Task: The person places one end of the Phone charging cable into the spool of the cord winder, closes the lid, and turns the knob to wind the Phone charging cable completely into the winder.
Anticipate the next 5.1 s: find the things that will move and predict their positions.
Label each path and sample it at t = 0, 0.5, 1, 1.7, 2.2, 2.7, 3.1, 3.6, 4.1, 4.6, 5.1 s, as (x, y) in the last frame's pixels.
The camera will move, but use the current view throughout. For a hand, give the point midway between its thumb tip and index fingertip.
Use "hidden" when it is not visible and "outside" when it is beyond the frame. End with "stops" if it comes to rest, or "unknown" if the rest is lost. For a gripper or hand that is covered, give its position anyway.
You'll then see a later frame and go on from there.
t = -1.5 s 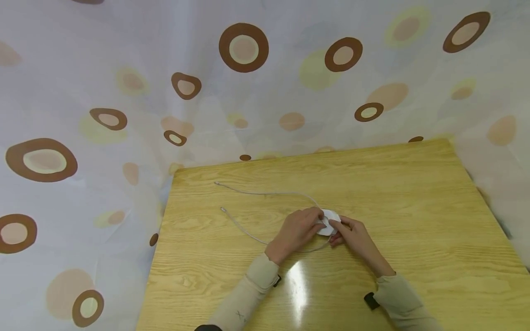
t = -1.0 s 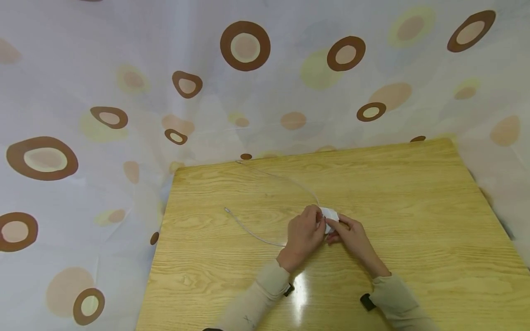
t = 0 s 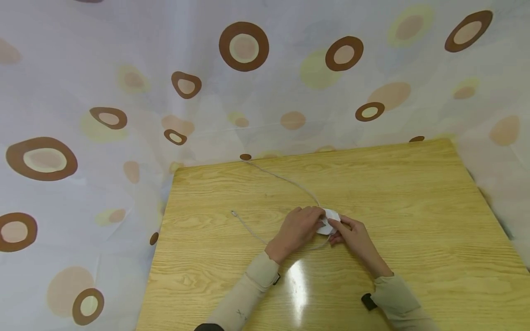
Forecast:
right hand: (333, 218) (326, 216) (331, 216) (329, 215) (322, 218) (329, 214) stops

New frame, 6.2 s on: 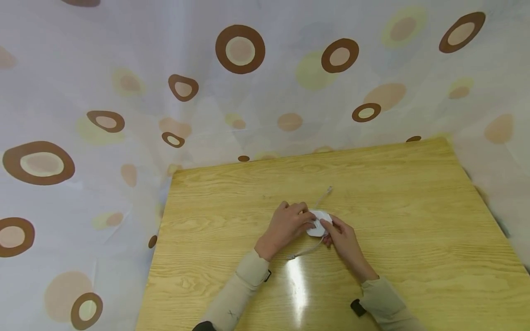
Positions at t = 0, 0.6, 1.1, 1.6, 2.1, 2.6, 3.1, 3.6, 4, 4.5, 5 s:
grey phone charging cable: (320, 201) (313, 201) (316, 200) (321, 243) (321, 241) (321, 240) (321, 240) (317, 236) (305, 233) (323, 203) (330, 222)
left hand: (319, 220) (316, 219) (317, 216) (319, 217) (316, 217) (316, 220) (318, 219) (313, 212) (311, 207) (312, 207) (317, 217)

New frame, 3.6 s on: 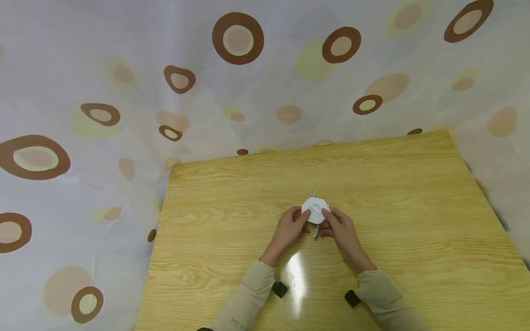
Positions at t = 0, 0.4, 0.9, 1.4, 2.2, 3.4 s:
white cord winder: (315, 210) (312, 210) (312, 211) (313, 223) (312, 217) (308, 218)
grey phone charging cable: (316, 231) (304, 227) (322, 197) (329, 217) hidden hidden

